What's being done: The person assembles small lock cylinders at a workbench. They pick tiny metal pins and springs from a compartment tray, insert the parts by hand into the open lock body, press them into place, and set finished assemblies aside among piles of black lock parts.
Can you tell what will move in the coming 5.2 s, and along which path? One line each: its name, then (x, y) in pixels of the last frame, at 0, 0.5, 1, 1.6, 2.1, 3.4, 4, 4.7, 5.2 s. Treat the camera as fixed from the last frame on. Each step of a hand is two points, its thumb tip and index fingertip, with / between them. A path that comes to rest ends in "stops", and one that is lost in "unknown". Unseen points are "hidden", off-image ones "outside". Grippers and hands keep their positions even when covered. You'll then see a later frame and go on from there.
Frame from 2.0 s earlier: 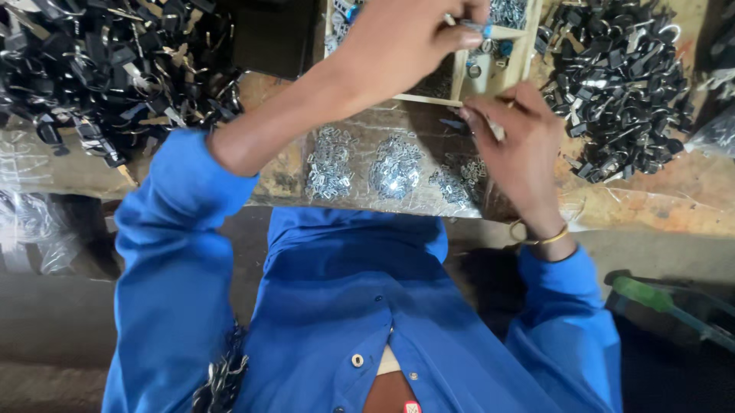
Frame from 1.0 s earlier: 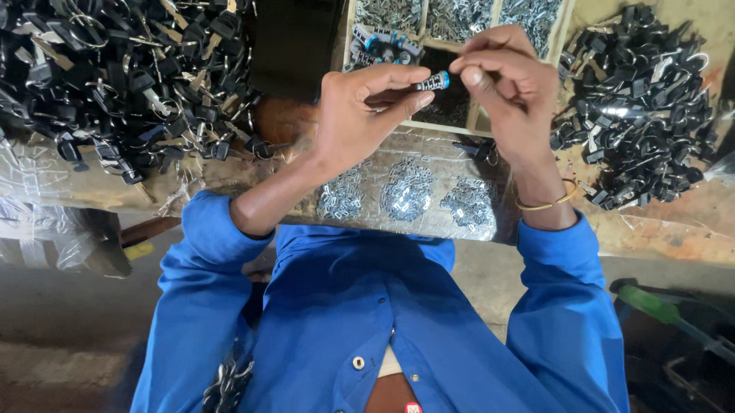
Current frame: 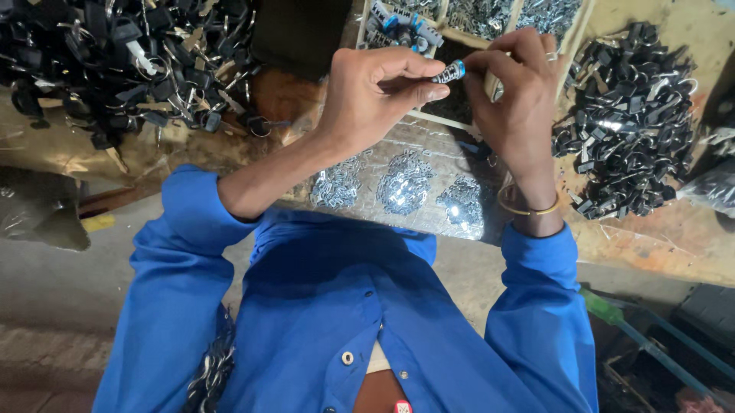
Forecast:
lock cylinder with blue end: (449, 72) (444, 75) (441, 77) (438, 77) (434, 80) (432, 88) (437, 84) (435, 89) (436, 91)
left hand: (439, 88)/(439, 67) (435, 88)/(436, 70) (433, 92)/(431, 74) (436, 90)/(434, 69) (432, 93)/(429, 73) (430, 100)/(427, 80) (430, 98)/(425, 78) (432, 98)/(431, 82) (434, 96)/(431, 82)
right hand: (468, 83)/(470, 70) (458, 78)/(458, 68) (461, 74)/(470, 64) (455, 79)/(455, 68) (444, 79)/(447, 67) (446, 90)/(447, 81) (486, 80)/(487, 76) (450, 92)/(449, 79) (439, 95)/(441, 85)

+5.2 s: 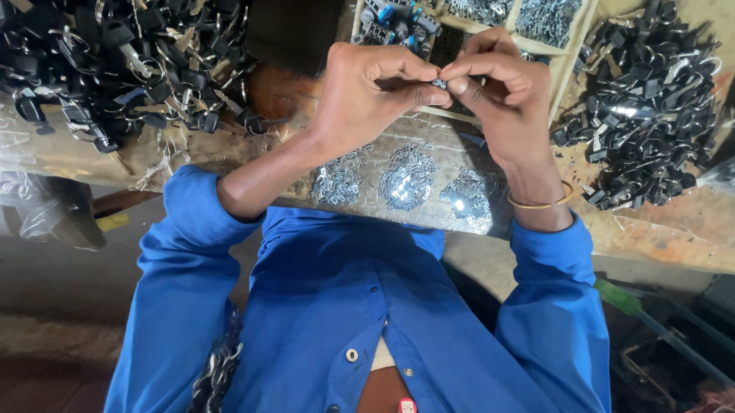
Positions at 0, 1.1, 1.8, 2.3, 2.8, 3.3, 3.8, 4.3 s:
lock cylinder with blue end: (440, 84) (441, 82) (446, 75) (439, 73) (454, 69) (453, 70) (445, 75) (448, 74)
left hand: (438, 89)/(434, 75) (441, 89)/(437, 72) (439, 82)/(440, 60) (435, 79)/(432, 68) stops
right hand: (444, 88)/(445, 77) (453, 84)/(451, 77) (464, 74)/(466, 67) (451, 75)/(451, 65) (471, 76)/(464, 63) (479, 54)/(479, 46) (459, 69)/(461, 62) (462, 68)/(463, 63)

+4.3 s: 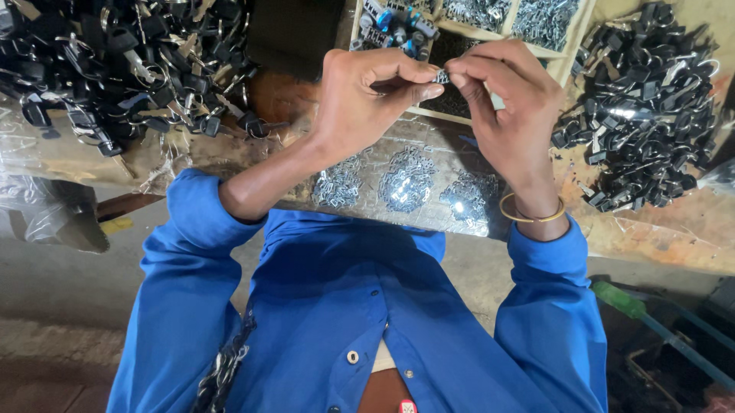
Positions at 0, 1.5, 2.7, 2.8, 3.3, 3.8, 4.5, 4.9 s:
lock cylinder with blue end: (441, 77) (445, 75) (446, 70) (444, 68) (423, 87) (333, 204) (363, 215) (365, 214)
left hand: (432, 85)/(429, 73) (433, 86)/(429, 74) (433, 80)/(428, 71) (431, 79)/(429, 70) (403, 101)/(396, 83) (325, 215)/(321, 197) (356, 228)/(352, 214) (360, 225)/(356, 212)
right hand: (455, 71)/(456, 66) (460, 78)/(463, 66) (497, 67)/(489, 52) (498, 90)/(502, 80) (440, 190)/(460, 192) (387, 231)/(387, 221) (397, 229)/(398, 224) (382, 224)/(382, 212)

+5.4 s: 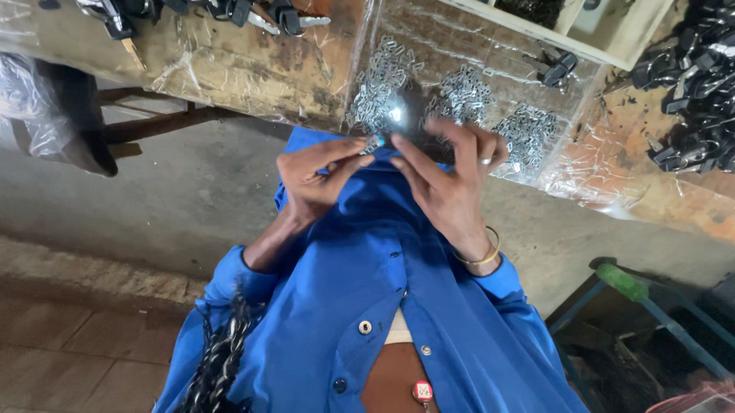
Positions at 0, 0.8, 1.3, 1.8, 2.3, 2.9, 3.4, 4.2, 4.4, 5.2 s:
lock cylinder with blue end: (372, 145) (417, 153) (428, 170) (413, 159) (419, 158) (424, 163) (410, 156) (414, 150) (417, 150) (383, 144)
left hand: (365, 158)/(357, 144) (407, 166)/(404, 149) (416, 184)/(417, 171) (404, 171)/(402, 151) (410, 171)/(408, 154) (413, 180)/(416, 168) (401, 169)/(397, 154) (403, 164)/(401, 147) (404, 163)/(405, 144) (373, 160)/(369, 143)
right hand: (399, 161)/(398, 146) (436, 165)/(447, 159) (449, 172)/(455, 157) (457, 177)/(492, 153) (451, 179)/(457, 173) (435, 182)/(439, 171) (452, 178)/(471, 164) (428, 165)/(433, 156) (424, 163)/(437, 153) (413, 159)/(420, 156)

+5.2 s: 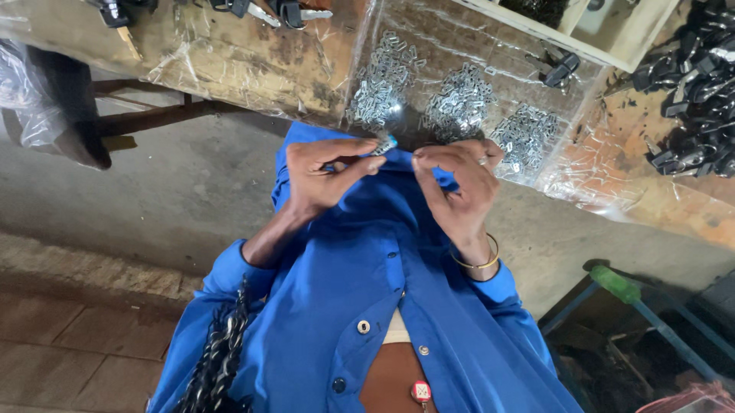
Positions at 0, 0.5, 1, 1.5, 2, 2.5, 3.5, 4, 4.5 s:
lock cylinder with blue end: (385, 146) (413, 156) (420, 170) (415, 153) (418, 156) (421, 170) (452, 273) hidden hidden
black-headed keys on a ring: (557, 69) (557, 69) (557, 69) (557, 69) (557, 69) (568, 70) (485, 255) hidden hidden
black-headed keys on a ring: hidden hidden hidden hidden hidden hidden hidden (651, 73) (646, 137)
left hand: (374, 161)/(371, 144) (403, 171)/(401, 151) (410, 183)/(408, 166) (404, 168)/(401, 150) (400, 175)/(409, 164) (419, 182)/(428, 162) (394, 213)/(394, 186) (412, 177)/(423, 142) outside
right hand: (415, 161)/(422, 158) (423, 166)/(446, 149) (466, 169)/(479, 153) (441, 173)/(444, 171) (421, 173)/(438, 157) (537, 87)/(560, 78) (485, 261)/(474, 263) (645, 64)/(662, 55) (620, 123)/(643, 116)

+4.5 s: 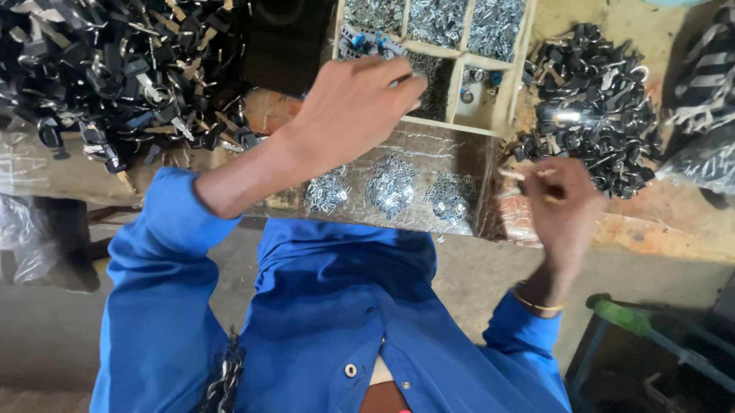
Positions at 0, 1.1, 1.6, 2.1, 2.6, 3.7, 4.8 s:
black-headed keys on a ring: (540, 184) (455, 153) stops
lock cylinder with blue end: hidden (438, 62) (408, 75) (414, 76) (412, 86) stops
left hand: (407, 105)/(415, 86) (448, 79)/(438, 54) (401, 86)/(404, 64) (405, 89)/(411, 66) (409, 97)/(408, 75) stops
right hand: (526, 176)/(539, 168) (454, 103)/(461, 94) (431, 81)/(436, 80) (441, 76)/(443, 71) (430, 81)/(433, 72) (431, 82)/(459, 35) (425, 83)/(457, 72)

